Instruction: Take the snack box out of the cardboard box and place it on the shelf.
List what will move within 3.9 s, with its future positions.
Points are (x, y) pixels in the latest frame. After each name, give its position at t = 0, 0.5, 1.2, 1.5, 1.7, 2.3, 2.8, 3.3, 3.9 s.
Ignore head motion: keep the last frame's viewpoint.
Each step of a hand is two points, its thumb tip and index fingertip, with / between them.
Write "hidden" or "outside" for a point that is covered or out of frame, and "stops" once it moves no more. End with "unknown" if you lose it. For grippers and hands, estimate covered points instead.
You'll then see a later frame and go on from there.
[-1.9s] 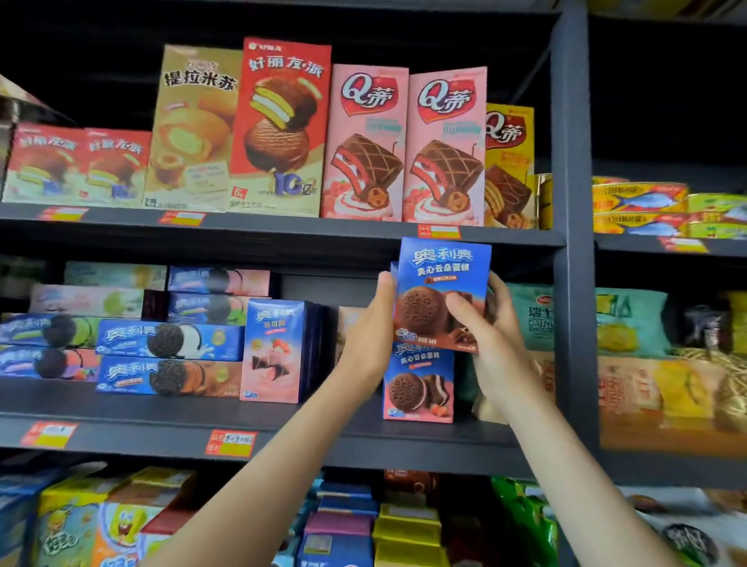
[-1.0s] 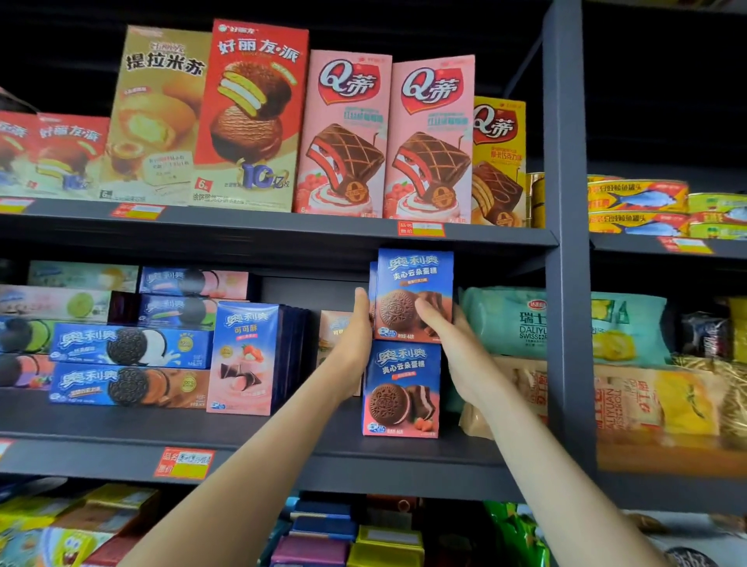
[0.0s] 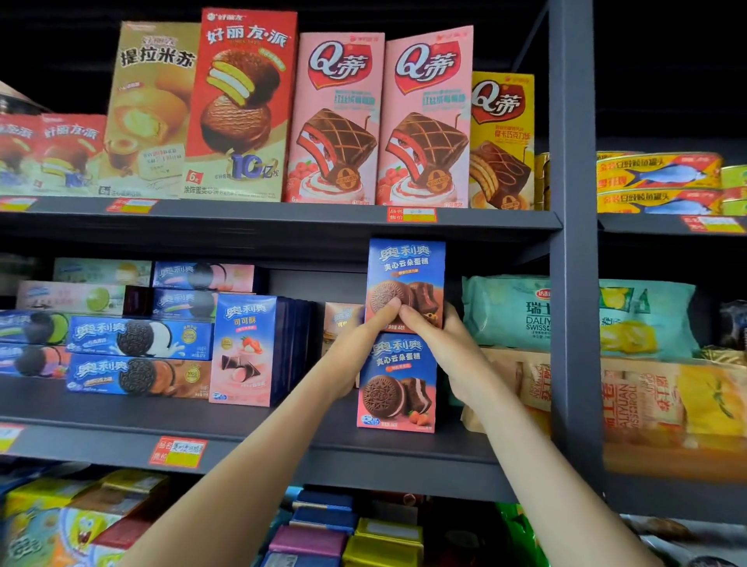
left hand: (404, 304)/(396, 309) (399, 308)/(393, 315) (374, 290)/(408, 323) (374, 291)/(395, 309) (377, 292)/(383, 301) (392, 342)/(394, 300) (340, 348)/(340, 307) (190, 384)/(178, 334) (228, 381)/(231, 340)
right hand: (396, 308)/(410, 298) (396, 311)/(413, 302) (421, 289)/(410, 301) (411, 297)/(412, 296) (405, 301)/(415, 295) (406, 339)/(417, 296) (366, 357)/(373, 302) (232, 385)/(254, 331) (258, 389)/(294, 344)

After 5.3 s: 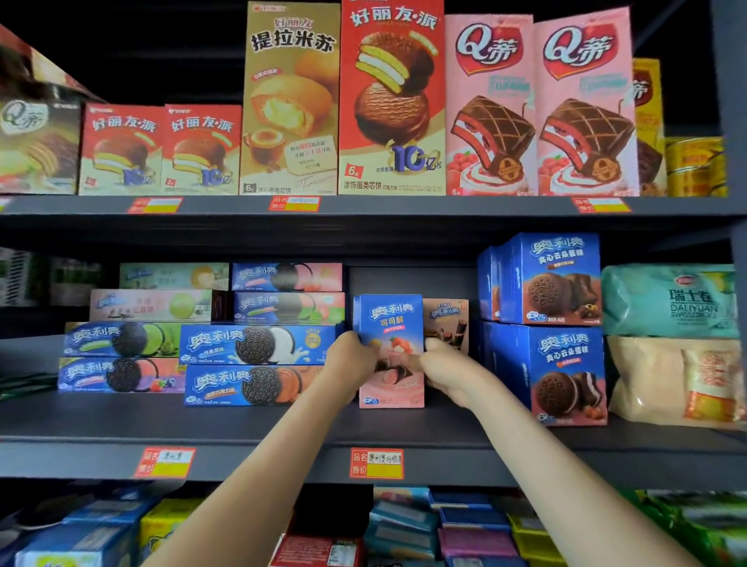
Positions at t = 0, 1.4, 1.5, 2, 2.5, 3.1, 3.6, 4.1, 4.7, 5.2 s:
blue and pink Oreo wafer box: (390, 351) (375, 351) (375, 352) (377, 352) stops
peach Oreo wafer roll box: (446, 331) (446, 331) (446, 331) (446, 331) (446, 331) (444, 343) (438, 347) (454, 352) stops
left hand: (373, 341)/(370, 347) (406, 339)/(384, 281) (399, 331)/(385, 278) (400, 326)/(390, 279) (416, 300)/(431, 277) (420, 289)/(410, 297) (421, 294)/(415, 282) (419, 309)/(411, 283) (421, 308)/(417, 284) (428, 310)/(420, 284)
right hand: (387, 353)/(393, 350) (406, 327)/(398, 324) (406, 329)/(396, 317) (406, 323)/(394, 315) (440, 331)/(433, 288) (431, 341)/(439, 287) (432, 309)/(426, 298) (447, 301)/(434, 292) (454, 299)/(434, 288) (436, 314)/(432, 290)

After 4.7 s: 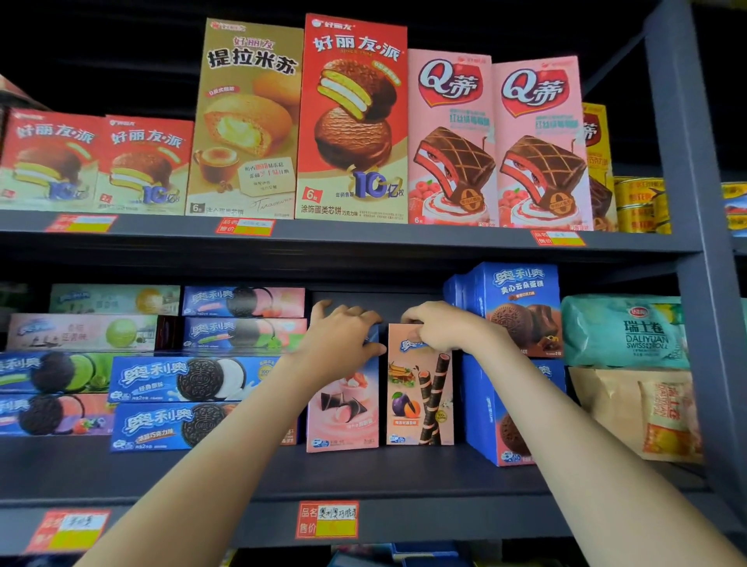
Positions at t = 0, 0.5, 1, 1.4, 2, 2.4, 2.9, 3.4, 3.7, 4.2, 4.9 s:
blue and pink Oreo wafer box: (344, 387) (343, 387) (344, 388) (343, 386) (321, 392) (373, 388) stops
peach Oreo wafer roll box: (420, 385) (421, 385) (424, 388) (431, 389) (374, 391) (361, 394) (330, 393) (326, 400) stops
left hand: (385, 337)/(381, 312) (392, 340)/(384, 312) (381, 337)/(381, 309) (378, 336)/(381, 311) (371, 336)/(363, 313) (351, 334)/(342, 322) (324, 333)/(317, 323) (390, 305)/(413, 305) (378, 303)/(389, 311) (388, 304)/(376, 323) (369, 298)/(345, 320)
right hand: (419, 328)/(399, 316) (400, 343)/(397, 318) (404, 337)/(398, 330) (413, 338)/(408, 340) (359, 340)/(358, 323) (375, 340)/(371, 322) (346, 351)/(362, 326) (412, 315)/(399, 308) (404, 334)/(395, 314) (409, 338)/(402, 320) (417, 335)/(407, 340)

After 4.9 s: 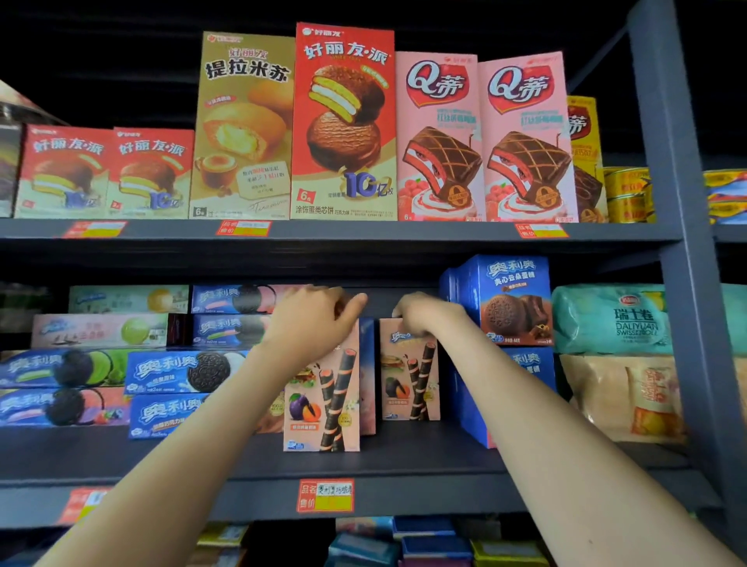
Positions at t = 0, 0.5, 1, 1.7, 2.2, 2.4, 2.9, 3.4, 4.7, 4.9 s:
blue and pink Oreo wafer box: (368, 376) (368, 376) (368, 376) (368, 376) (368, 376) (341, 379) (334, 377) (336, 377) (342, 377) (342, 375)
peach Oreo wafer roll box: (322, 388) (323, 384) (329, 385) (386, 381) (410, 378) (410, 378) (413, 377) stops
peach Oreo wafer roll box: (410, 369) (408, 371) (412, 370) (430, 380) hidden hidden hidden hidden hidden hidden
left hand: (363, 292)/(342, 313) (347, 324)/(336, 316) (342, 319)/(337, 313) (399, 319)/(376, 300) (370, 306)/(365, 295) (371, 318)/(359, 299) (354, 333)/(358, 311) (363, 337)/(368, 316) (362, 332)/(360, 304) (349, 315)/(351, 303)
right hand: (414, 327)/(405, 332) (417, 321)/(394, 328) (415, 321)/(403, 331) (369, 323)/(373, 317) (405, 339)/(393, 317) (390, 347)/(389, 315) (394, 349)/(388, 317) (395, 349)/(388, 324) (373, 335)/(373, 310) (359, 325)/(370, 296)

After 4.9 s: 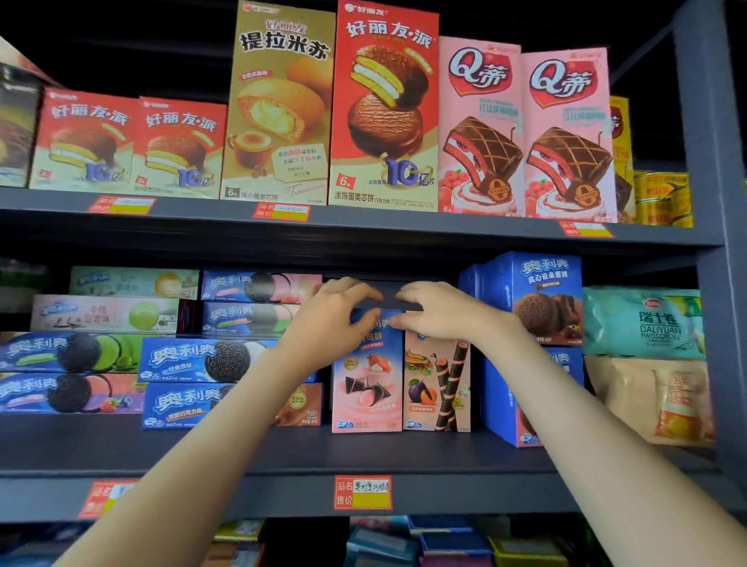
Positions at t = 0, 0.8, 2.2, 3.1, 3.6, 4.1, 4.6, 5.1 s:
left hand: (377, 308)/(377, 295) (224, 387)/(187, 345) (178, 395)/(159, 378) (112, 386)/(130, 329) (78, 378)/(107, 322) (83, 376)/(105, 322) (62, 369)/(78, 341) outside
right hand: (386, 319)/(394, 289) (266, 402)/(278, 360) (283, 401)/(315, 379) (131, 393)/(141, 332) (92, 377)/(126, 326) (98, 376)/(126, 325) (79, 370)/(105, 333) outside

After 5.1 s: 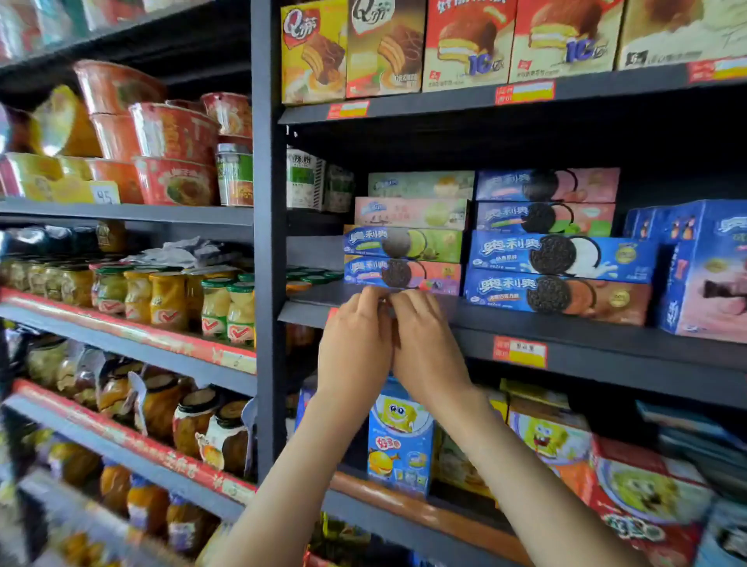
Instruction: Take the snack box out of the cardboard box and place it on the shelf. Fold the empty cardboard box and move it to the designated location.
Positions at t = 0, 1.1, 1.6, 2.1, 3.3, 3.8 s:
left hand: (380, 308)/(383, 299) outside outside outside outside outside
right hand: (392, 328)/(386, 315) outside outside outside outside outside

